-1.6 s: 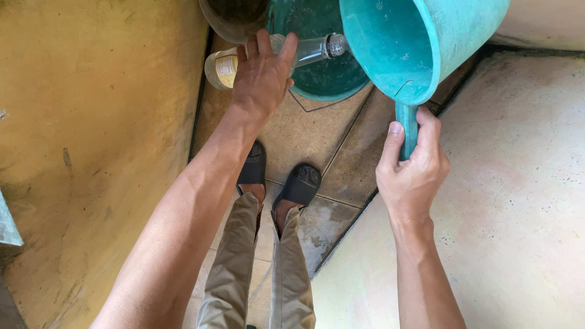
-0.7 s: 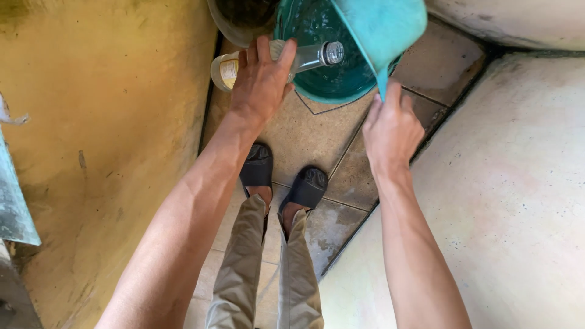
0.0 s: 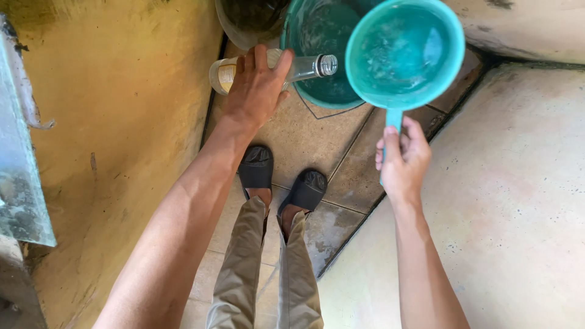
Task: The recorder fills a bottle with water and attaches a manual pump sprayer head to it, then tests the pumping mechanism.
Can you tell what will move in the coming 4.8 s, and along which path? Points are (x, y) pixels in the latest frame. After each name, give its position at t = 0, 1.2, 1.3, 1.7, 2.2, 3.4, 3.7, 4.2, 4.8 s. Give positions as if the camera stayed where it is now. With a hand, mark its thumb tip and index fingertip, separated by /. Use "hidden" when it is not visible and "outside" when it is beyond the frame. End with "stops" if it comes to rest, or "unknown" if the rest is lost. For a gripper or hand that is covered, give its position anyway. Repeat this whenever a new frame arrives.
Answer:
clear bottle with yellow label: (271, 70) (278, 69) (279, 69) (284, 69) (285, 68) (283, 63) (281, 63) (277, 61) (276, 67)
turquoise plastic water dipper: (404, 57) (419, 67) (423, 67) (429, 69) (428, 70) (419, 74) (419, 75) (416, 75) (375, 53)
left hand: (284, 94)/(289, 54) (292, 92)/(302, 50) (293, 93)/(303, 50) (297, 94)/(305, 51) (297, 93)/(306, 49) (296, 88)/(305, 45) (294, 89)/(302, 45) (291, 86)/(299, 43) (289, 92)/(295, 48)
right hand: (386, 128)/(385, 121) (393, 144)/(403, 134) (395, 145)/(405, 134) (400, 146)/(412, 136) (399, 144)/(412, 135) (389, 144)/(403, 135) (388, 144)/(402, 135) (382, 145)/(397, 141) (368, 115)/(377, 110)

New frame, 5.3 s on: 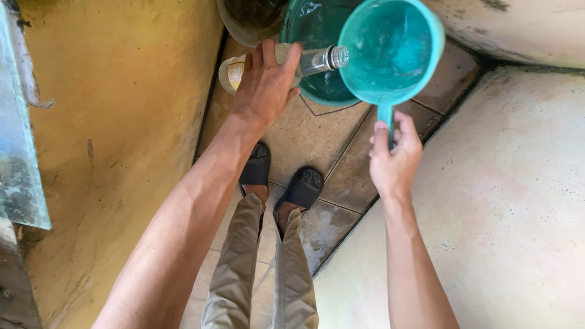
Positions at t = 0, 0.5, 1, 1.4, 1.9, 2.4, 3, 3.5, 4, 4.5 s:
clear bottle with yellow label: (280, 67) (280, 72) (278, 67) (280, 60) (283, 53) (283, 60) (283, 71) (312, 91) (310, 83) (304, 90)
turquoise plastic water dipper: (390, 52) (422, 69) (421, 65) (426, 61) (416, 45) (408, 63) (445, 97) outside outside outside
left hand: (295, 91)/(300, 47) (293, 96)/(301, 54) (292, 91)/(300, 46) (294, 85)/(302, 42) (296, 82)/(303, 36) (300, 89)/(303, 42) (293, 95)/(301, 52) (323, 117)/(323, 75) (320, 106)/(316, 65) (317, 115)/(313, 74)
right hand: (379, 123)/(382, 117) (395, 146)/(401, 138) (391, 143)/(402, 134) (393, 138)/(405, 129) (392, 122)/(400, 111) (388, 136)/(413, 116) (430, 159)/(450, 151) outside outside outside

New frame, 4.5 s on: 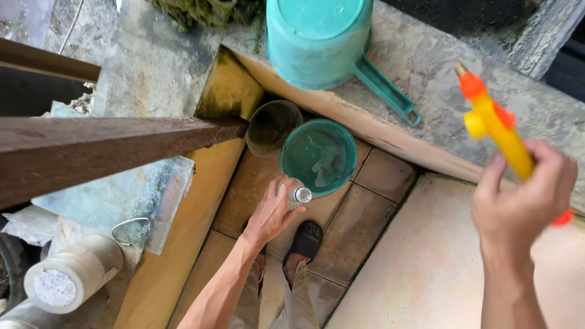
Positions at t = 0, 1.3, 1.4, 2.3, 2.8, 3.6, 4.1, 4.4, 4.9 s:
clear bottle with yellow label: (291, 194) (291, 213) (290, 214) (284, 222) (286, 224) stops
yellow and orange pump sprayer head: (508, 142) (324, 255) (324, 256) (316, 241) (322, 284) (324, 284) (323, 266) (333, 293) (327, 289)
left hand: (305, 208)/(294, 181) (309, 227)/(309, 205) (308, 227)/(307, 207) (294, 239)/(310, 216) (298, 248)/(313, 220) stops
right hand: (504, 172)/(521, 164) (325, 250)/(335, 215) (325, 248)/(336, 212) (331, 255)/(336, 237) (342, 259)/(327, 250) (340, 253)/(325, 251) (342, 260)/(333, 245) (344, 259)/(329, 256) (337, 257)/(332, 252)

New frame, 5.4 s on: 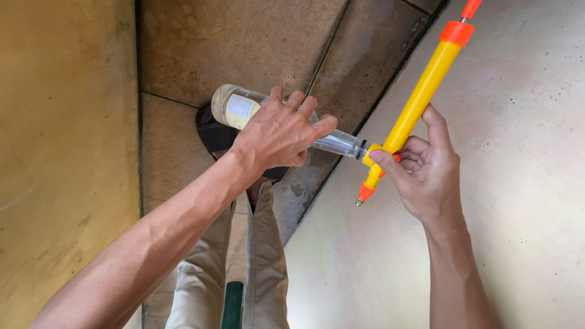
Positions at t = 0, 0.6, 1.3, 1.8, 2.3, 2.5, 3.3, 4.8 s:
clear bottle with yellow label: (282, 123) (283, 129) (284, 127) (287, 129) (287, 129) (284, 130) (279, 127) outside
yellow and orange pump sprayer head: (417, 102) (390, 211) (408, 117) (379, 169) (350, 210) (330, 156) (320, 197) outside
left hand: (300, 156)/(329, 122) (301, 158)/(326, 121) (299, 152)/(325, 127) (299, 156)/(326, 128) (300, 154)/(320, 125) (295, 155)/(314, 129) (294, 152)/(303, 116) outside
right hand: (376, 152)/(414, 104) (372, 168)/(382, 165) (384, 157)/(393, 135) (378, 183)/(377, 150) (378, 171)/(380, 149) (360, 180)/(368, 148) (337, 206)/(348, 186) outside

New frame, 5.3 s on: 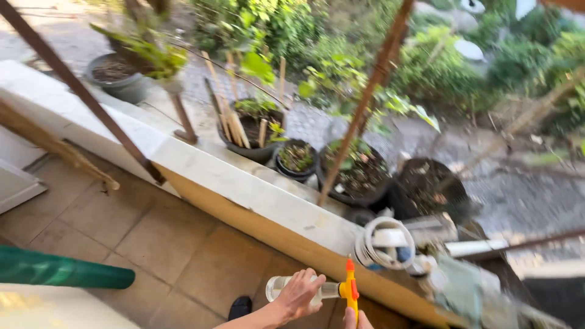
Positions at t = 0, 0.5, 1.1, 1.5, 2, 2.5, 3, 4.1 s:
clear bottle with yellow label: (300, 290) (290, 255) (262, 237) (277, 230) (256, 235) (207, 209) (213, 208) (220, 193)
yellow and orange pump sprayer head: (344, 296) (310, 243) (285, 225) (288, 218) (269, 217) (243, 211) (239, 201) (242, 196)
left hand: (320, 302)/(322, 277) (300, 261)/(291, 239) (269, 246)/(254, 207) unknown

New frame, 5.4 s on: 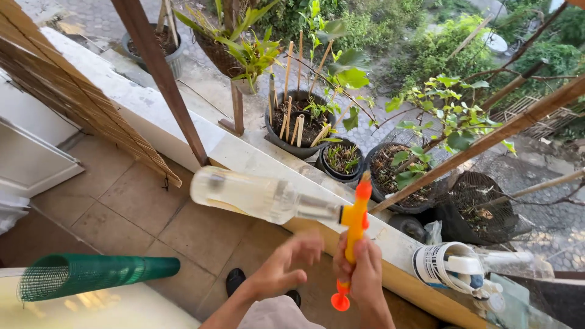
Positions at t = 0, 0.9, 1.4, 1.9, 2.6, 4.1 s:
clear bottle with yellow label: (261, 198) (229, 160) (218, 159) (241, 163) (246, 156) (272, 156)
yellow and orange pump sprayer head: (355, 236) (295, 236) (273, 234) (301, 243) (313, 235) (327, 246)
left hand: (304, 276)/(320, 242) (275, 190)/(270, 194) (255, 193)/(254, 199) (277, 198)/(278, 205) (290, 193)/(286, 194) (314, 201)/(311, 202)
right hand: (360, 236)/(340, 242) (325, 255)/(332, 266) (350, 278)/(363, 287) (338, 249)/(337, 256) (360, 248)/(360, 264) unknown

